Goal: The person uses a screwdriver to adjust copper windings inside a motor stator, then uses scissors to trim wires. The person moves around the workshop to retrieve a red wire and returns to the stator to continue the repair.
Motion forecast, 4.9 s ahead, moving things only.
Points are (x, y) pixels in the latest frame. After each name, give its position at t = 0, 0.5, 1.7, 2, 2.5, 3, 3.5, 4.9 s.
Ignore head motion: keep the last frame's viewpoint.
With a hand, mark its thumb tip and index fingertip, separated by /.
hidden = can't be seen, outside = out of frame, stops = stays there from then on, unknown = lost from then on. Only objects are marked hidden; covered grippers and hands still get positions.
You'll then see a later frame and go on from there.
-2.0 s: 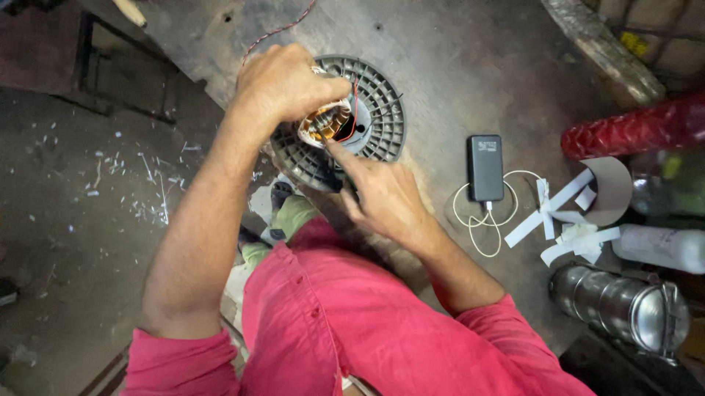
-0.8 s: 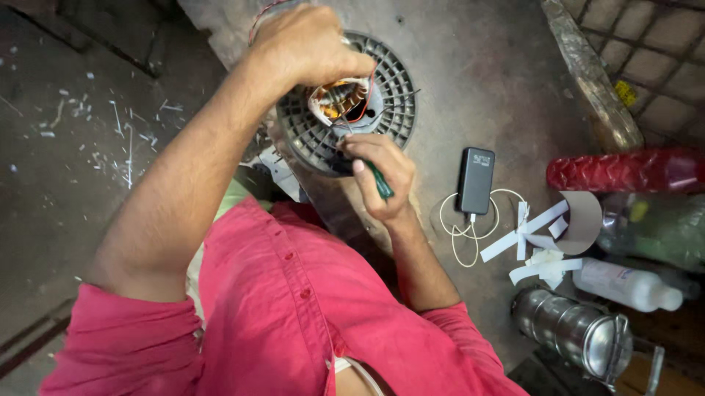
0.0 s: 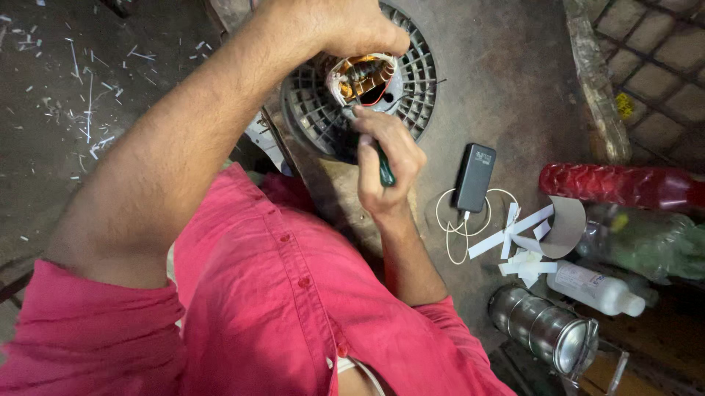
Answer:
motor stator with copper windings: (361, 68) (366, 65) (378, 67) (375, 67) (346, 68) (342, 73) (345, 73) (353, 73)
green-handled screwdriver: (377, 152) (378, 162) (394, 134) (377, 150) (351, 164) (363, 188) (370, 180) (380, 173)
left hand: (389, 40)/(351, 42) (400, 42)/(371, 51) (407, 57)/(402, 57) (414, 54)/(379, 26) (369, 52)/(327, 45) (361, 45)/(318, 55) (366, 54)/(329, 56) (378, 48)/(336, 35)
right hand: (368, 139)/(359, 123) (370, 150)/(359, 133) (381, 127)/(370, 119) (372, 140)/(364, 125) (343, 153)/(332, 138) (353, 181)/(342, 160) (361, 176)/(351, 161) (372, 165)/(360, 154)

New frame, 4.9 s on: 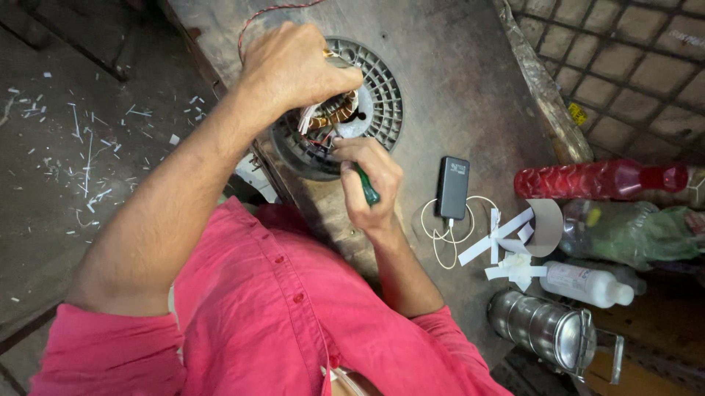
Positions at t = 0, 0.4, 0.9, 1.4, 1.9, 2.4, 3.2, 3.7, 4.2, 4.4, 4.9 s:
green-handled screwdriver: (358, 172) (359, 174) (362, 158) (358, 155) (366, 169) (363, 165) (357, 151) (342, 168) (360, 179) (362, 180) (359, 171)
left hand: (347, 72)/(312, 66) (347, 79)/(310, 71) (348, 80)/(312, 72) (349, 76)/(314, 65) (358, 78)/(327, 59) (363, 82)/(324, 64) (355, 70)/(328, 78) (357, 78)/(323, 84) (360, 83)/(323, 85) (361, 82)/(330, 86) (364, 84)/(337, 89)
right hand: (350, 166)/(339, 156) (351, 172)/(340, 161) (352, 152)/(342, 146) (349, 150)/(340, 142) (357, 166)/(350, 156) (352, 160)/(345, 149) (347, 147)/(337, 137) (334, 159)/(330, 145) (354, 177)/(347, 166) (358, 178)/(347, 167) (352, 164)/(346, 153)

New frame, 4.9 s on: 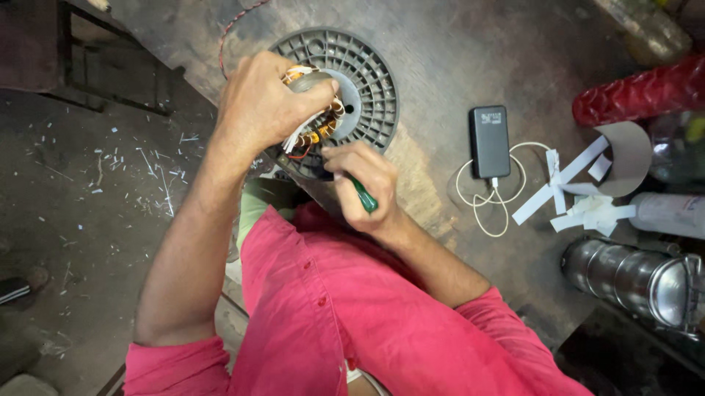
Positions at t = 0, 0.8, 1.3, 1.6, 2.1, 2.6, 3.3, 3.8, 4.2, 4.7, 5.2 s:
motor stator with copper windings: (310, 109) (311, 108) (313, 105) (313, 103) (318, 100) (316, 103) (316, 98) (320, 98) (323, 98) (319, 91) (290, 119)
green-handled screwdriver: (351, 180) (361, 181) (355, 184) (360, 156) (373, 176) (385, 157) (361, 150) (368, 169) (367, 178) (365, 157) (334, 190)
left hand: (330, 86)/(309, 96) (328, 87)/(302, 97) (326, 83)/(302, 94) (325, 82)/(298, 77) (330, 80)/(298, 82) (328, 80)/(301, 68) (327, 80)/(298, 82) (334, 81)/(302, 76) (335, 80)/(308, 76) (344, 75)/(320, 81) (304, 100)/(292, 101)
right hand: (343, 175)/(332, 166) (353, 179)/(342, 173) (345, 182)/(334, 172) (347, 159)/(340, 155) (365, 171)/(352, 164) (380, 150)/(367, 147) (350, 152)/(342, 145) (361, 169)/(351, 161) (362, 176)/(350, 164) (353, 155)/(346, 144) (328, 185)/(320, 178)

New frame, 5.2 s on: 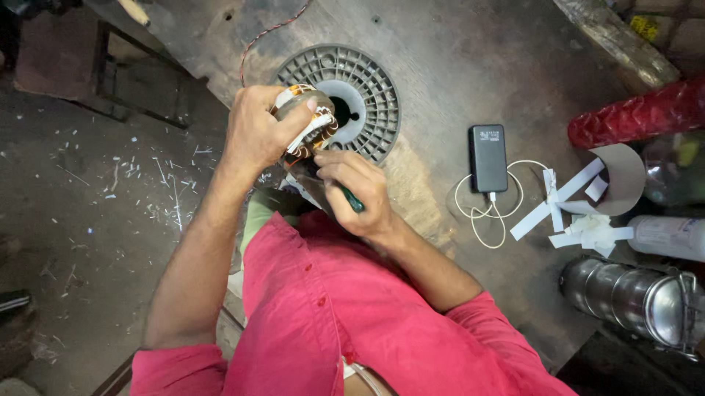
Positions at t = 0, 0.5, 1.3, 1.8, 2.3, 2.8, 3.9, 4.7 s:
motor stator with copper windings: (302, 121) (306, 119) (307, 118) (307, 120) (312, 114) stops
green-handled screwdriver: (338, 186) (355, 188) (348, 168) (345, 169) (362, 184) (368, 177) (375, 161) (350, 169)
left hand: (315, 103)/(305, 106) (315, 100)/(304, 109) (313, 90)/(304, 105) (318, 94)/(306, 109) stops
right hand: (332, 181)/(326, 173) (348, 186)/(341, 177) (336, 166)/(333, 162) (337, 171)/(333, 167) (353, 182)/(346, 178) (363, 176)/(355, 172) (372, 165)/(363, 164) (341, 165)/(334, 161)

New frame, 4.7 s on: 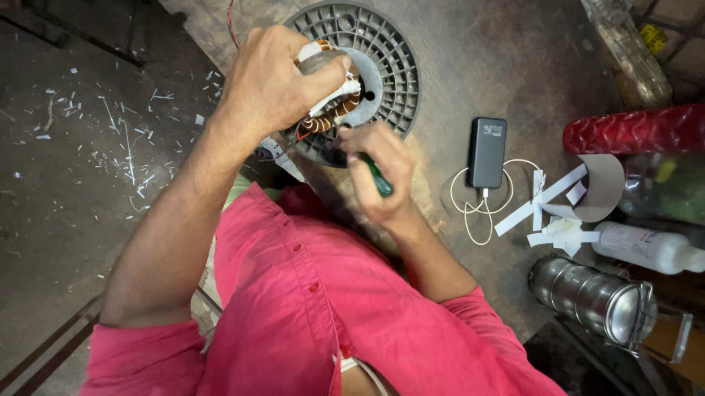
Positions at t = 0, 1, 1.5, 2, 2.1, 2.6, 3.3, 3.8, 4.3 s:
motor stator with copper windings: (327, 87) (345, 84) (345, 80) (349, 82) (350, 83) (351, 85) (335, 89) (337, 90) (343, 88)
green-handled screwdriver: (367, 162) (386, 176) (379, 142) (387, 166) (390, 170) (384, 164) (373, 157) (359, 173) (380, 188)
left hand: (343, 64)/(317, 78) (360, 63)/(325, 65) (360, 60)/(325, 62) (370, 63)/(329, 52) (372, 63)/(330, 52) (373, 66)/(331, 57) (362, 65)/(325, 73) (363, 66)/(320, 73) (368, 66)/(322, 62)
right hand: (357, 156)/(348, 149) (376, 170)/(370, 164) (370, 147)/(367, 143) (379, 164)/(373, 157) (381, 167)/(373, 159) (372, 159)/(367, 151) (363, 159)/(353, 149) (346, 166)/(345, 154) (371, 187)/(365, 177)

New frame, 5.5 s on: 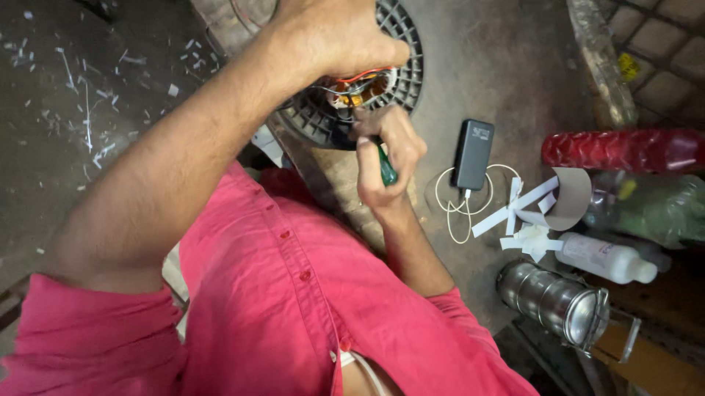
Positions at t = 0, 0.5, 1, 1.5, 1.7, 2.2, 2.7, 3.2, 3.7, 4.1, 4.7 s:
motor stator with copper windings: (358, 73) (356, 70) (359, 72) (345, 74) (339, 75) (349, 80) (348, 79) (353, 73) (357, 80) stops
green-handled screwdriver: (378, 150) (389, 165) (381, 150) (379, 150) (352, 159) (375, 174) (383, 174) (386, 150) (371, 160) (402, 173) (388, 174)
left hand: (395, 47)/(364, 16) (390, 50)/(350, 29) (393, 46)/(356, 20) (376, 45)/(343, 59) (369, 55)/(329, 61) (379, 63)/(344, 57) (377, 63)/(343, 59) (381, 58)/(344, 58) (387, 70)/(351, 61) (391, 54)/(344, 43) (382, 55)/(341, 47)
right hand: (369, 141)/(363, 135) (379, 163)/(375, 151) (370, 142)/(371, 132) (362, 143)/(357, 133) (341, 155)/(338, 146) (367, 170)/(359, 160) (373, 172)/(367, 161) (371, 149)/(365, 143) (362, 159)/(356, 150) (398, 174)/(388, 166) (381, 167)/(373, 159)

